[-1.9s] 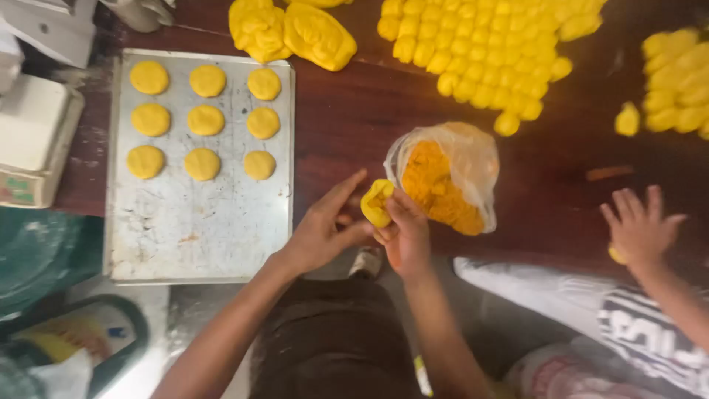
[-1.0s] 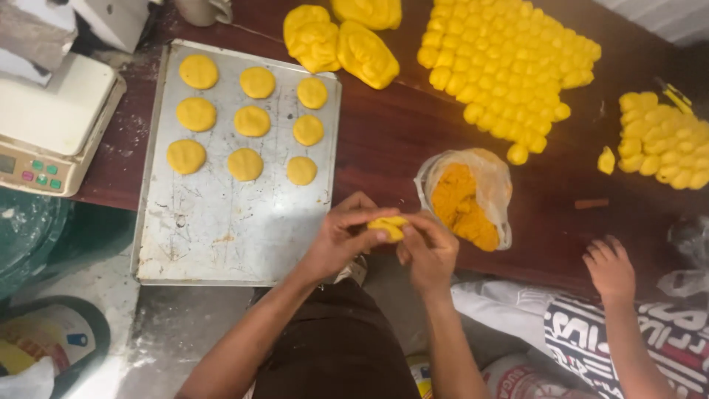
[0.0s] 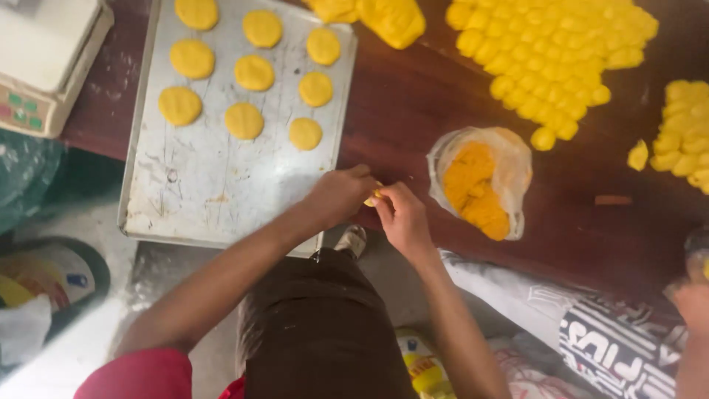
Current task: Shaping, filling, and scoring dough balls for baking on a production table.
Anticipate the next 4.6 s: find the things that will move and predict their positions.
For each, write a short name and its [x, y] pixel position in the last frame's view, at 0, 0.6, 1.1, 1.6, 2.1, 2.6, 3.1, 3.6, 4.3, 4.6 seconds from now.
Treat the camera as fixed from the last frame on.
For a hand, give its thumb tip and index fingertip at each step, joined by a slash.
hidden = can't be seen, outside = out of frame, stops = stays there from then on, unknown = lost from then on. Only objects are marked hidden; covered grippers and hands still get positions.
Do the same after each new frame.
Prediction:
yellow dough round: [373, 196] [380, 181] [372, 202] [346, 206] [147, 163] [153, 160] [176, 131] [174, 146] stops
yellow dough round: [543, 139] [543, 139] [543, 139] [543, 139] [543, 139] [543, 139] [543, 139] [543, 139] [368, 208] [367, 193]
left hand: [363, 203]/[375, 192] [375, 182]/[379, 179] [355, 219]/[366, 203] [62, 181]/[61, 164] [69, 188]/[56, 169] [125, 183]/[108, 155] [219, 165]/[201, 128] [496, 208]/[520, 190] [372, 200]/[377, 192] [372, 196]/[378, 189]
right hand: [375, 199]/[381, 193] [387, 185]/[393, 183] [384, 166]/[398, 149] [340, 206]/[352, 183] [145, 194]/[138, 172] [163, 168]/[161, 148] [395, 231]/[399, 224] [555, 168]/[560, 165] [378, 214]/[391, 204] [380, 196]/[389, 187]

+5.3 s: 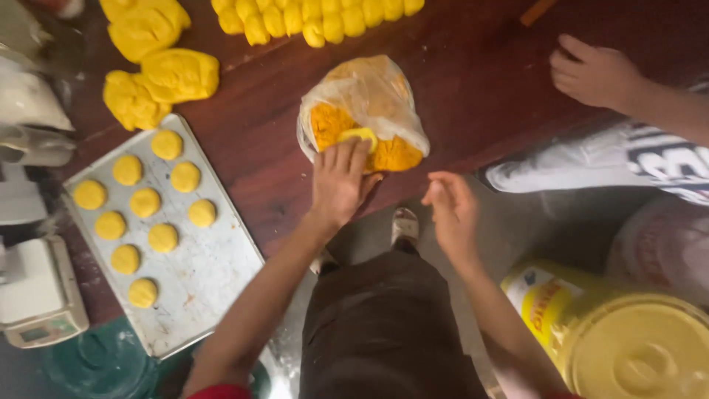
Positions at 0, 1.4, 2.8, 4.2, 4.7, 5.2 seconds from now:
yellow dough round: [358, 141] [320, 159] [296, 212] hidden hidden hidden
left hand: [379, 176]/[367, 140] [325, 167]/[319, 156] [261, 234]/[253, 211] unknown
right hand: [435, 184]/[431, 178] [329, 183]/[328, 162] [290, 212]/[288, 199] unknown

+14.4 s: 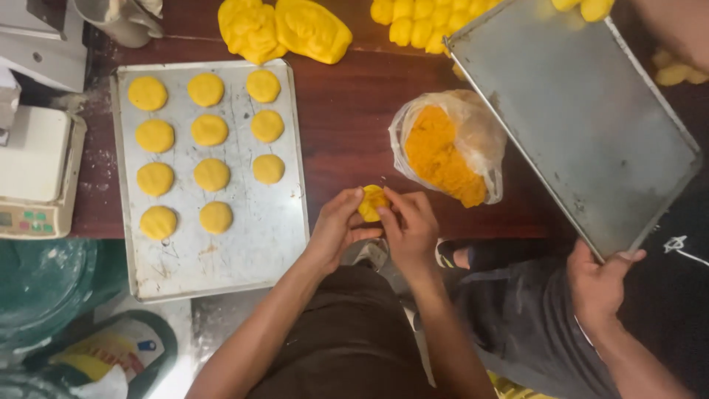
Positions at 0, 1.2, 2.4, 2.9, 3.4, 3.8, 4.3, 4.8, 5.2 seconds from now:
yellow dough round: [373, 203] [368, 203] [348, 218] [351, 213] [354, 195] [350, 204] stops
left hand: [360, 191]/[375, 193] [350, 191]/[365, 186] [341, 243]/[337, 197] [342, 214]/[349, 200] [335, 207]/[341, 188] [344, 203]/[351, 194] [342, 211]/[347, 199] [346, 202]/[346, 198] [306, 217]/[312, 204]
right hand: [382, 209]/[386, 191] [431, 174]/[430, 163] [363, 219]/[349, 198] [356, 224]/[354, 200] [361, 204]/[367, 189] [352, 204]/[354, 197] [355, 212]/[355, 196] [361, 202]/[362, 200] [316, 149]/[343, 109]

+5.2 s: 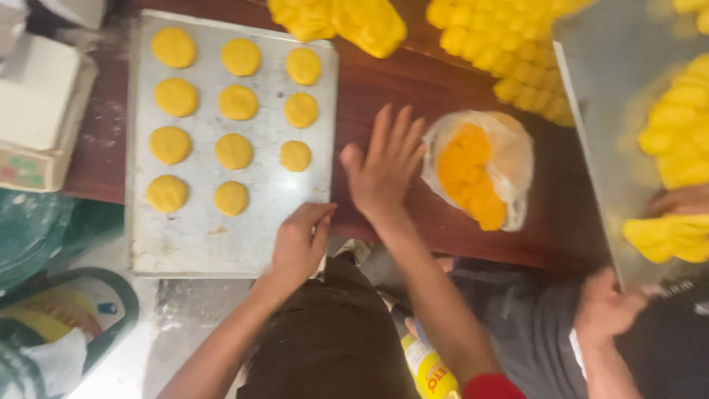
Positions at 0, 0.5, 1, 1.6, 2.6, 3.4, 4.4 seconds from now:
yellow dough round: [230, 198] [230, 198] [230, 198] [229, 213] hidden [209, 211] [209, 211]
yellow dough round: [373, 214] [374, 218] [331, 261] [249, 219] hidden [253, 192] [253, 192]
left hand: [331, 218]/[338, 205] [368, 211]/[365, 196] [329, 267]/[326, 241] [215, 235]/[223, 214] [258, 201]/[234, 158] [239, 152]/[216, 111] [173, 241]/[143, 205]
right hand: [353, 150]/[389, 116] [450, 192]/[437, 170] [345, 250]/[338, 234] [257, 229]/[256, 204] [256, 206]/[267, 164] [251, 152]/[259, 109] [197, 211]/[202, 172]

